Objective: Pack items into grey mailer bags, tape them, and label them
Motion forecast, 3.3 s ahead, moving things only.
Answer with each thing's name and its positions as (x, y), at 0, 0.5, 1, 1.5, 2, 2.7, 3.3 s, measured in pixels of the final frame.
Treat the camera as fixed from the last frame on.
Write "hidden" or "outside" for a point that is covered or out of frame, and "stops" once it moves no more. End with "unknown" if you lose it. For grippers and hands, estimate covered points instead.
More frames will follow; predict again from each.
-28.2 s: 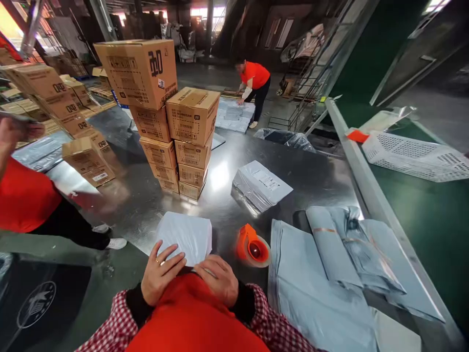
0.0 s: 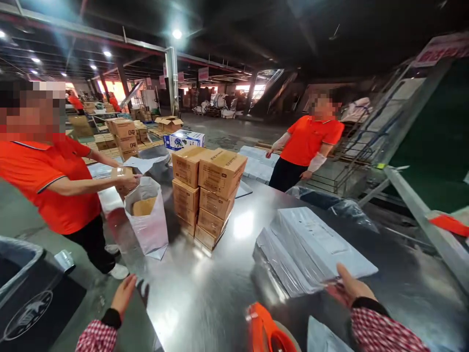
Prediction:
grey mailer bag with cardboard box inside: (148, 217) (165, 246) (196, 298) (201, 297) (200, 298) (201, 294) (203, 294)

